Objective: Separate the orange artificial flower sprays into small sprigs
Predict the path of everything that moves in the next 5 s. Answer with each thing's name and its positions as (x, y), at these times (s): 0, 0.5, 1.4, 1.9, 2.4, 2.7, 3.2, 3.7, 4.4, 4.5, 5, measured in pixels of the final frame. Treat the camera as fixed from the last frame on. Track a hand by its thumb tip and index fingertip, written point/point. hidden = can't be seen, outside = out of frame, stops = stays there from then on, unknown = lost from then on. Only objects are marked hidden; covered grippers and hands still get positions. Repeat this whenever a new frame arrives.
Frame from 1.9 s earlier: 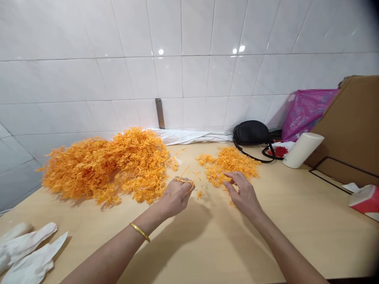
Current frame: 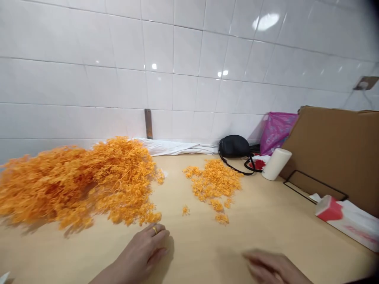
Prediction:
large bunch of orange flower sprays: (83, 183) (83, 183) (86, 179) (86, 173) (90, 177) (90, 179) (82, 180) (81, 174) (81, 175) (78, 176) (87, 178)
left hand: (163, 245)/(165, 248) (165, 229)/(165, 230) (119, 183)/(121, 186) (104, 172)/(109, 172) (102, 178)/(107, 174) (110, 179)/(112, 179) (136, 199)/(142, 186) (122, 166)/(126, 168) (122, 164)/(121, 166) (122, 165)/(121, 168) (137, 197)/(138, 200)
right hand: (247, 255)/(238, 248) (193, 210)/(188, 210) (154, 170)/(154, 165) (130, 200)/(135, 184) (167, 181)/(168, 179) (167, 183)/(169, 184) (166, 205)/(165, 198) (126, 227)/(128, 217) (129, 204)/(127, 195) (139, 199)/(138, 191) (185, 176)/(184, 174)

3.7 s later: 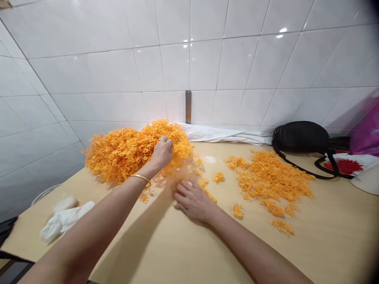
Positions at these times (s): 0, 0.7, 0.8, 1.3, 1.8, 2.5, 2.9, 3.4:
large bunch of orange flower sprays: (139, 152) (140, 153) (138, 154) (144, 156) (144, 152) (146, 156) (141, 155) (143, 157)
single orange flower spray: hidden hidden hidden hidden hidden hidden (183, 182) (197, 192)
left hand: (169, 149)/(173, 151) (169, 147)/(169, 149) (169, 147)/(169, 150) (182, 180)/(183, 183) (154, 142)/(157, 144) (169, 169)/(170, 169) (177, 149)/(179, 153) (179, 156)/(181, 158)
right hand: (176, 206)/(176, 197) (176, 185)/(173, 176) (184, 182)/(182, 174) (232, 168)/(231, 164) (184, 174)/(180, 170) (200, 168)/(195, 166) (183, 167)/(182, 174) (207, 181)/(207, 190)

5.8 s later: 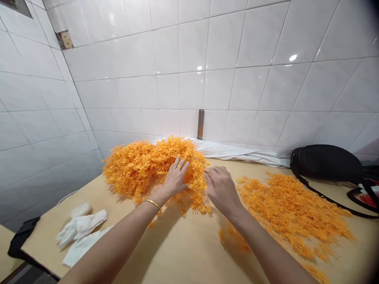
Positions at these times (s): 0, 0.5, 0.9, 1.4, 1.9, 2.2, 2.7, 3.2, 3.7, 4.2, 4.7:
single orange flower spray: (232, 221) (230, 215) (264, 190) (311, 241) (225, 231) (217, 234) (220, 240) (220, 237) (225, 243) (227, 240) (229, 242)
left hand: (188, 185)/(190, 163) (188, 182)/(185, 160) (187, 181)/(184, 163) (221, 199)/(216, 182) (231, 196)/(235, 194) (226, 197)/(230, 199) (236, 217)/(236, 213) (225, 198)/(223, 199) (233, 210)/(231, 209) (230, 195)/(226, 197) (259, 223)/(248, 210)
right hand: (209, 176)/(204, 176) (203, 164)/(203, 172) (256, 142)/(258, 148) (309, 155)/(306, 157) (261, 174)/(251, 171) (260, 190)/(251, 189) (253, 207)/(249, 200) (249, 209)/(243, 203) (253, 205)/(248, 202) (253, 205)/(256, 213) (264, 202)/(264, 204)

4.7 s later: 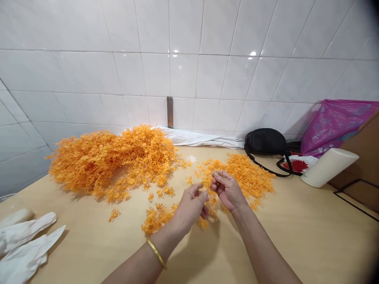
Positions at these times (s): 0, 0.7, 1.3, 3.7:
single orange flower spray: (187, 211) (183, 206) (179, 199) (194, 202)
left hand: (210, 191)/(205, 183) (207, 186)/(207, 188) (206, 183)/(201, 190) (212, 193)/(209, 203)
right hand: (214, 174)/(216, 176) (207, 185)/(207, 188) (201, 179)/(201, 187) (235, 168)/(237, 171)

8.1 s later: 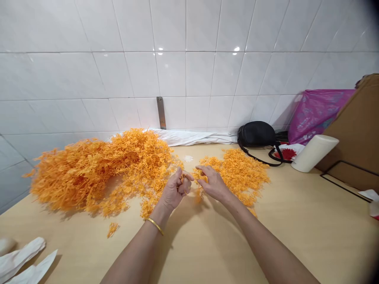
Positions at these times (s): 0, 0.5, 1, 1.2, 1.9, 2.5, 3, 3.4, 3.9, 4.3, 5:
single orange flower spray: (176, 193) (185, 195) (187, 201) (189, 200) (188, 204) (190, 203) (177, 200) (177, 200) (180, 198) (175, 200) (179, 198)
left hand: (182, 168)/(192, 180) (200, 179)/(203, 184) (203, 185)/(200, 188) (208, 188)/(204, 193) (209, 187)/(205, 194) (210, 189)/(207, 194) (197, 181)/(194, 185) (203, 184)/(201, 188) (209, 184)/(204, 192) (200, 181)/(198, 188) (208, 189)/(206, 191)
right hand: (201, 179)/(196, 168) (211, 184)/(203, 178) (209, 180)/(208, 169) (204, 182)/(199, 178) (227, 169)/(226, 171) (213, 176)/(214, 185) (217, 177)/(214, 175) (205, 189)/(205, 196) (215, 177)/(218, 186) (226, 171)/(224, 170) (209, 184)/(211, 191)

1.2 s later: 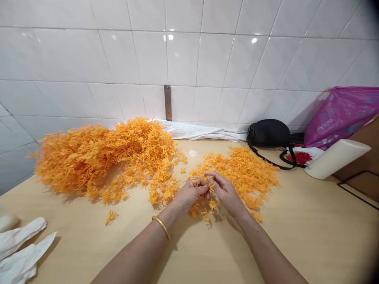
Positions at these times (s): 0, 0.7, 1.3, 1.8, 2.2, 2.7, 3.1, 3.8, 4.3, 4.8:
single orange flower spray: (191, 197) (189, 202) (192, 200) (178, 195) (178, 196) (181, 194) (176, 195) (181, 194) (175, 197) (172, 195)
left hand: (212, 187)/(208, 192) (214, 186)/(209, 192) (215, 188)/(211, 193) (201, 178)/(197, 182) (207, 182)/(205, 185) (213, 183)/(208, 190) (204, 178)/(201, 185) (212, 188)/(210, 189) (211, 188)/(209, 186) (204, 177)/(202, 181)
right hand: (209, 179)/(204, 175) (235, 168)/(233, 170) (218, 174)/(219, 184) (223, 175)/(219, 173) (209, 187)/(208, 194) (221, 176)/(223, 186) (233, 171)/(230, 169) (213, 182)/(215, 189) (243, 168)/(240, 174) (211, 186)/(210, 189)

